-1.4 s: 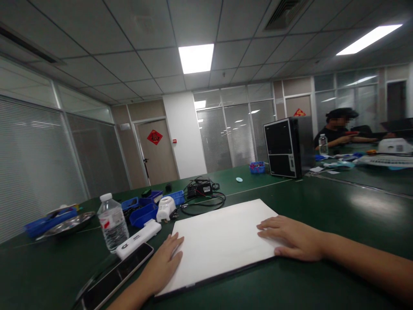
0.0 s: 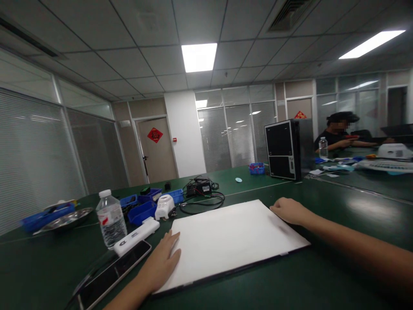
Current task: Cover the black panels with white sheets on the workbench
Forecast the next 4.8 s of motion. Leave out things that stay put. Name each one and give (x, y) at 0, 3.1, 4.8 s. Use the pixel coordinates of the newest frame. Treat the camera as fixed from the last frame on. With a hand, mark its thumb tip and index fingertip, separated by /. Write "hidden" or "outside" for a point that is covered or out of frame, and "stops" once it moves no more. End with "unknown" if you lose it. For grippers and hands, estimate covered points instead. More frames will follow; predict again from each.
translucent white sheet: (227, 239) hidden (343, 214)

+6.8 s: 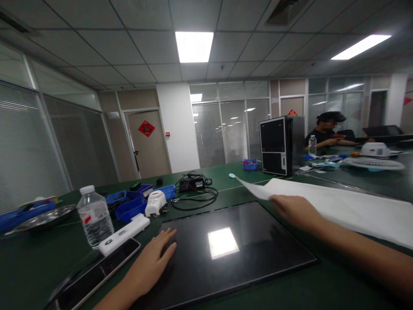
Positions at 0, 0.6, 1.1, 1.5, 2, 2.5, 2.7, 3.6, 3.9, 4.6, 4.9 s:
translucent white sheet: (329, 205) (247, 232) (229, 245) (225, 247) (225, 247) (225, 247) (225, 247) hidden hidden hidden hidden
translucent white sheet: hidden (342, 207) (342, 207) (341, 205) (333, 204) (258, 225) (241, 236) (220, 250) (219, 252) (224, 249) (224, 249)
left hand: (175, 243)/(175, 230) (177, 244)/(175, 231) (174, 249)/(178, 245) (170, 251)/(177, 237) (168, 254)/(176, 235) (172, 246)/(170, 230) (176, 248)/(170, 230) (170, 252)/(172, 231) (172, 250)/(174, 231) (174, 251)/(177, 235) (174, 251)/(177, 236)
right hand: (275, 206)/(271, 204) (260, 270)/(240, 246) (270, 216)/(262, 202) (293, 204)/(291, 198) (288, 201)/(289, 200) (257, 254)/(246, 248) (255, 254)/(243, 243) (262, 234)/(254, 230) (260, 243)/(254, 238) (294, 204)/(299, 203) (298, 203)/(296, 204)

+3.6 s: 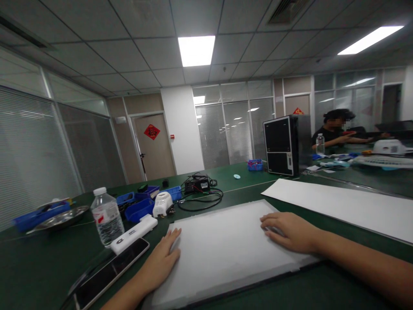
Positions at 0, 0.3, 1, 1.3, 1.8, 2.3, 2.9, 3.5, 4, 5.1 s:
opaque white sheet: (343, 206) (343, 206) (352, 205) (351, 207) (303, 219) (238, 248) (226, 249) (231, 247) stops
translucent white sheet: hidden hidden hidden hidden (356, 208) (356, 208) (356, 208) (355, 209) (342, 207) (252, 227)
right hand: (268, 234)/(260, 230) (266, 243)/(259, 238) (301, 205)/(306, 203) (304, 203)/(303, 204) (268, 227)/(269, 228) (264, 246)/(249, 227) (265, 252)/(256, 248) (294, 205)/(300, 196) (301, 205)/(296, 205) (267, 230)/(259, 226)

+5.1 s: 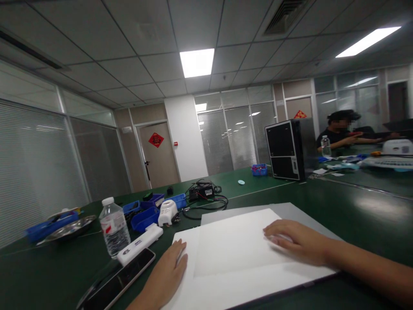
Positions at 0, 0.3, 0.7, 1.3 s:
translucent white sheet: (258, 237) (250, 239) (237, 256) (234, 257)
left hand: (186, 257)/(186, 245) (187, 254)/(185, 244) (186, 258)/(184, 242) (178, 262)/(183, 241)
right hand: (275, 240)/(267, 235) (276, 237)/(273, 239) (275, 260)/(264, 256) (276, 274)/(257, 255)

